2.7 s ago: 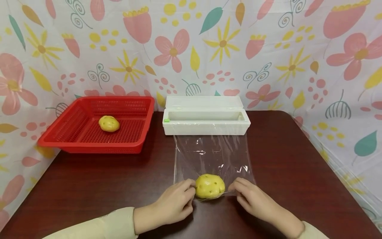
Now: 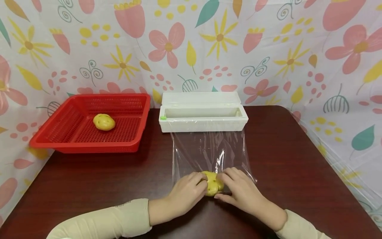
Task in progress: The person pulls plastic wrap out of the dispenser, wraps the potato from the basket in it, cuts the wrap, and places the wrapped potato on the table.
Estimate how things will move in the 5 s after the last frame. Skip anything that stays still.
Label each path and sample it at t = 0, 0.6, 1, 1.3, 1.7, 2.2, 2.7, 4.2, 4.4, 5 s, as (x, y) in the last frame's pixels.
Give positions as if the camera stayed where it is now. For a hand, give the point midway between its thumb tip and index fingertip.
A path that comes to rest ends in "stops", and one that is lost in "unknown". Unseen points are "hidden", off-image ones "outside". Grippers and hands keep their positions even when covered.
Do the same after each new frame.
yellow potato: (211, 183) (209, 182) (209, 182) (210, 182) (209, 181) (208, 180) (209, 180) (207, 179) stops
left hand: (213, 189) (214, 190) (210, 194) (210, 192) (211, 188) (207, 183) (208, 184) (212, 174) (212, 174) (212, 171)
right hand: (222, 189) (219, 193) (221, 193) (223, 191) (223, 188) (222, 182) (223, 180) (218, 178) stops

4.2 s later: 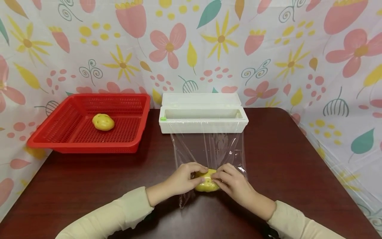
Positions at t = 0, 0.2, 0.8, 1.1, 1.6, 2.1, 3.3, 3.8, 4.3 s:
yellow potato: (207, 181) (207, 181) (206, 179) (206, 177) (205, 174) (205, 171) (207, 169) (209, 169) (210, 169)
left hand: (213, 176) (213, 176) (213, 173) (211, 170) (210, 166) (209, 162) (209, 170) (212, 175) (210, 170)
right hand: (218, 180) (219, 181) (219, 179) (217, 181) (218, 177) (217, 174) (218, 171) (218, 170) (219, 168)

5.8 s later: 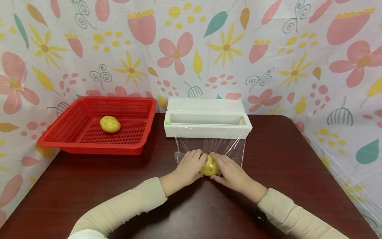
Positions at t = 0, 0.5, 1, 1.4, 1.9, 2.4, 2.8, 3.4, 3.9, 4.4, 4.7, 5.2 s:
yellow potato: (209, 165) (208, 163) (208, 161) (209, 160) (208, 159) (207, 158) (206, 156) (206, 155) (207, 154) (207, 151) (206, 149) (206, 147)
clear plastic wrap sheet: (210, 151) (210, 149) (210, 148) (209, 148) (209, 148) (209, 146) (208, 146) (210, 146) (210, 144) stops
left hand: (210, 166) (210, 163) (210, 162) (210, 160) (211, 159) (212, 157) (211, 153) (211, 156) (211, 155) (210, 152) (209, 151) (208, 149)
right hand: (218, 166) (216, 161) (216, 159) (219, 155) (217, 160) (215, 160) (215, 157) (214, 154) (214, 153) (214, 153) (214, 150) (214, 149)

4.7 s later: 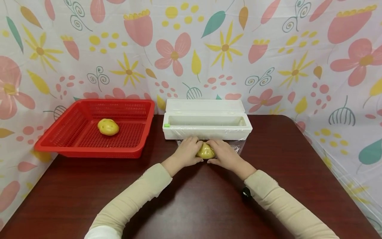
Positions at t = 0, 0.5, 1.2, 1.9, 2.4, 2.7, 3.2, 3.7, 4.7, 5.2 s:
yellow potato: (205, 151) (205, 149) (205, 146) (205, 146) (205, 146) (205, 146) (205, 144) stops
left hand: (209, 153) (208, 150) (208, 147) (208, 144) (208, 144) (208, 143) (208, 141) (207, 141) (202, 144) (195, 138)
right hand: (213, 152) (214, 150) (214, 147) (213, 145) (213, 146) (214, 144) (215, 142) (215, 142) (215, 144) (217, 141)

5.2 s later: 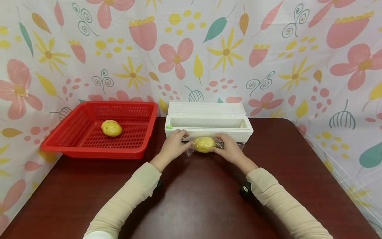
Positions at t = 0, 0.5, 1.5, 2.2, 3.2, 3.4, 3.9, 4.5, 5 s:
green slide cutter: (169, 127) (169, 127) (169, 127) hidden (171, 127) (172, 127) (175, 127) (202, 127) (215, 128)
left hand: (197, 140) (185, 128) (176, 124) stops
right hand: (219, 143) (215, 135) (177, 124) (174, 126) (178, 126) (178, 126) (182, 127) (207, 127) (222, 127)

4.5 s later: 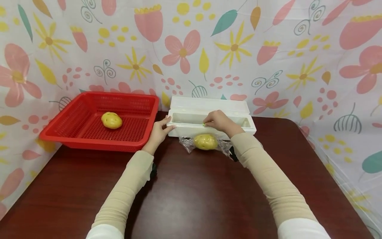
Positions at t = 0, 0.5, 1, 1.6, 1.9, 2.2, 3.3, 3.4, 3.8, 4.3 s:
green slide cutter: (205, 125) (218, 126) (235, 127) (249, 127) (252, 127) stops
left hand: (179, 121) (179, 121) (179, 121) (179, 121) (179, 121) (179, 120) (202, 135) (204, 138) stops
right hand: (211, 124) (225, 125) (241, 127) (256, 128) (260, 128) (260, 128) (228, 135) (224, 138) (218, 139) (217, 140)

